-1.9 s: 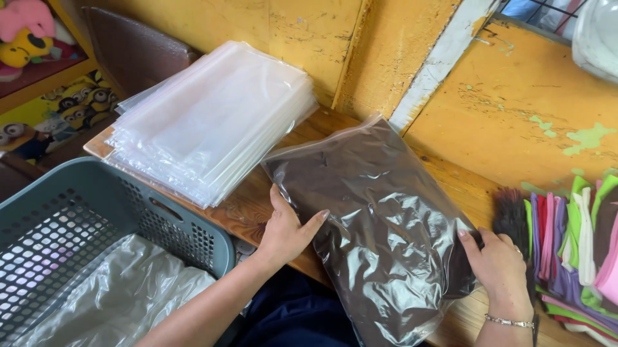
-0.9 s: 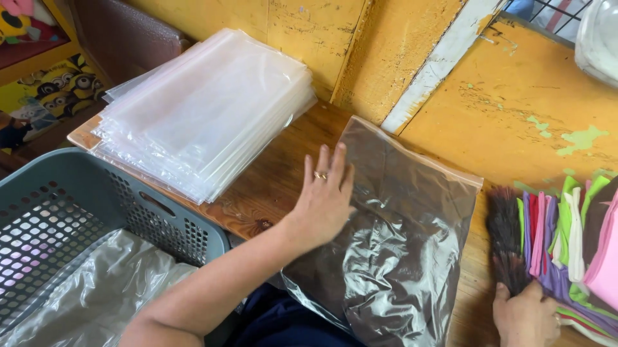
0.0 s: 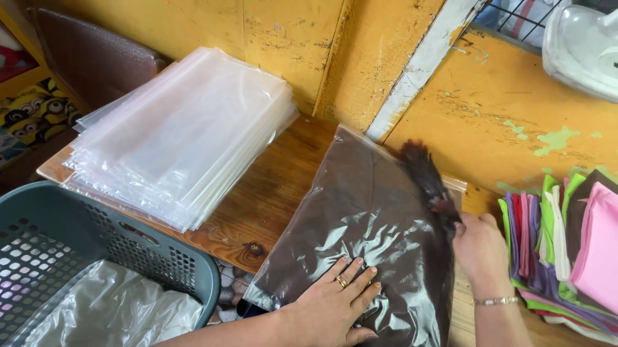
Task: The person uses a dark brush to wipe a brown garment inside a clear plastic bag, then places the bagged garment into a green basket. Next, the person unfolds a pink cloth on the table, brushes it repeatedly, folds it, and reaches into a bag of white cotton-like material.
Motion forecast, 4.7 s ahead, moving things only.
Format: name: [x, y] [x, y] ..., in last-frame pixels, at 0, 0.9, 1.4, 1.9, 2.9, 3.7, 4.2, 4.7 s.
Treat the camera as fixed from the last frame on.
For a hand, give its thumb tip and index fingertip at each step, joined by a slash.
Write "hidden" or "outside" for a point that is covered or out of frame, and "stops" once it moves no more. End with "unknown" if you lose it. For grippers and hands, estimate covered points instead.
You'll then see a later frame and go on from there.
brown garment in clear plastic bag: [365, 246] [368, 246] [349, 244] [163, 203] [6, 344] outside outside outside
dark feather brush: [434, 193] [479, 236] [479, 236] hidden hidden hidden hidden hidden
left hand: [375, 335]/[380, 285] [335, 206]/[303, 180] [337, 226]/[326, 208] [180, 235]/[175, 183] outside outside [135, 271]/[117, 263] [121, 341]/[81, 323]
right hand: [462, 226]/[460, 217] [455, 274]/[461, 281] unknown

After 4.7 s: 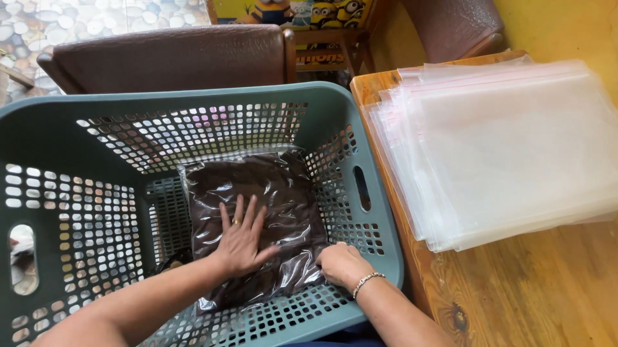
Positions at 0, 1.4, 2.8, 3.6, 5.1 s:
brown garment in clear plastic bag: [253, 229] [268, 228] hidden hidden hidden
left hand: [279, 244]/[267, 202] [303, 278]/[314, 260] outside outside outside
right hand: [335, 262]/[319, 270] [346, 267]/[349, 268] outside outside outside

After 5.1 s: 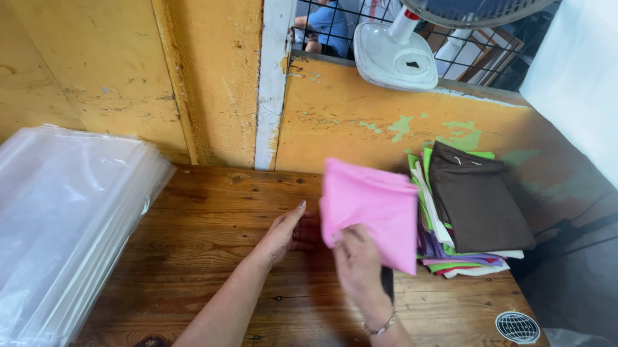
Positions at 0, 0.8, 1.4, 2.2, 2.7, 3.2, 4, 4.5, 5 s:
pink cloth: [372, 212] [302, 227] [301, 223] [290, 215] [291, 220] [284, 213] [281, 223] [278, 227] [280, 230]
left hand: [307, 203]/[313, 213] [280, 199]/[292, 201] [281, 207]/[284, 214] [232, 195]/[217, 192] [235, 203]/[227, 193] [220, 183]/[217, 181] [284, 236]/[255, 212] [279, 240]/[272, 226] [269, 237]/[268, 217]
right hand: [339, 240]/[337, 241] [290, 203]/[296, 203] [323, 196]/[318, 198] [350, 237]/[356, 239] [353, 224]/[368, 233] [375, 193]/[373, 189] [310, 245]/[316, 230] [295, 269]/[286, 243] [337, 231]/[349, 190]

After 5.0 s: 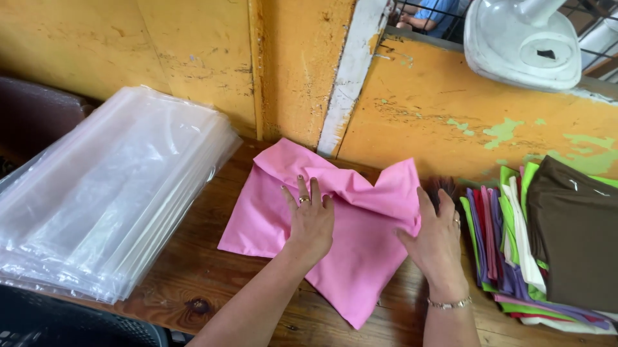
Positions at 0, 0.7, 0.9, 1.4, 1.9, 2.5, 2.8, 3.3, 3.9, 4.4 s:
dark feather brush: [445, 195] [445, 195] [445, 195] [445, 195] [445, 195] [445, 195] [441, 259] [510, 236] [399, 233] [316, 222]
pink cloth: [336, 224] [321, 229] [323, 229] [315, 234] [298, 245] [318, 240] [318, 237] [356, 245] [348, 249] [348, 249]
left hand: [322, 227]/[325, 206] [361, 258]/[353, 244] [367, 268]/[361, 238] [358, 289]/[361, 239] [332, 274]/[319, 252] [343, 232]/[351, 221] [405, 223]/[381, 214] [440, 223]/[439, 219] [331, 218]/[322, 191] [328, 211]/[309, 183]
right hand: [397, 238]/[420, 195] [402, 221]/[411, 227] [402, 220]/[410, 196] [400, 224]/[408, 203] [383, 235]/[390, 224] [438, 272]/[456, 266] [435, 281]/[448, 275] [490, 289]/[516, 265] [424, 285]/[423, 259] [361, 268]/[353, 238]

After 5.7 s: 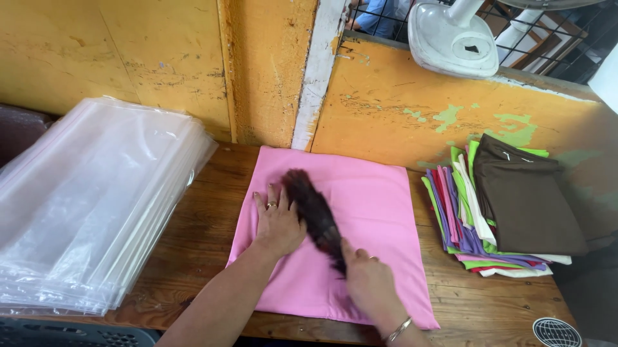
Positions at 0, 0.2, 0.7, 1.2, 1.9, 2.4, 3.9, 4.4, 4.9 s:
dark feather brush: [317, 220] [404, 206] [302, 210] [338, 224] [437, 251] [441, 254] [441, 254] [425, 225] [431, 207]
pink cloth: [331, 234] [331, 234] [331, 234] [331, 234] [327, 234] [305, 229] [327, 251] [322, 244] [324, 241]
left hand: [309, 221]/[298, 193] [310, 206]/[293, 188] [294, 193]/[277, 177] [302, 208]/[287, 189] [330, 217]/[318, 218] [351, 212]/[354, 213] [316, 230]/[312, 221] [315, 227]/[291, 200] [300, 207]/[272, 178]
right hand: [355, 271]/[349, 240] [420, 245]/[415, 224] [341, 256]/[330, 228] [370, 284]/[371, 253] [409, 276]/[424, 283] [386, 244]/[374, 238] [365, 235]/[367, 217] [422, 241]/[436, 226] [436, 262]/[444, 248]

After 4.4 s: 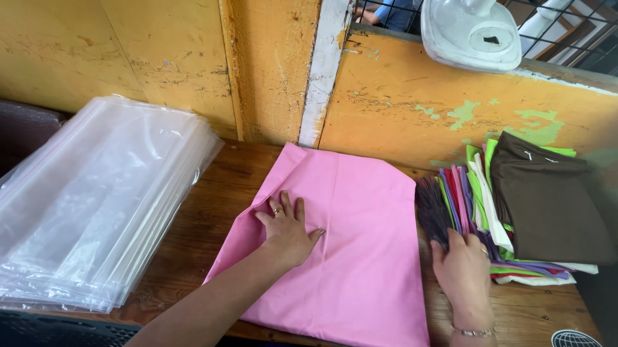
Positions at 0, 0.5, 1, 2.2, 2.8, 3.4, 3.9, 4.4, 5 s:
dark feather brush: [437, 229] [443, 211] [396, 205] [350, 223] [330, 230] [437, 229] [443, 238] stops
pink cloth: [328, 246] [331, 243] [325, 240] [325, 240] [325, 240] [322, 230] [317, 213] stops
left hand: [322, 229]/[298, 200] [307, 207]/[279, 177] [295, 212]/[280, 189] [305, 215]/[293, 191] [299, 214]/[289, 190] [323, 222]/[309, 197] [347, 234]/[342, 205] [405, 265]/[394, 260] [407, 266]/[401, 271]
right hand: [434, 244]/[449, 229] [448, 268]/[457, 253] [408, 250]/[414, 233] [379, 275]/[377, 253] [366, 285]/[362, 256] [418, 270]/[425, 273] [398, 243]/[404, 224] [403, 282]/[412, 282] [406, 278]/[409, 272]

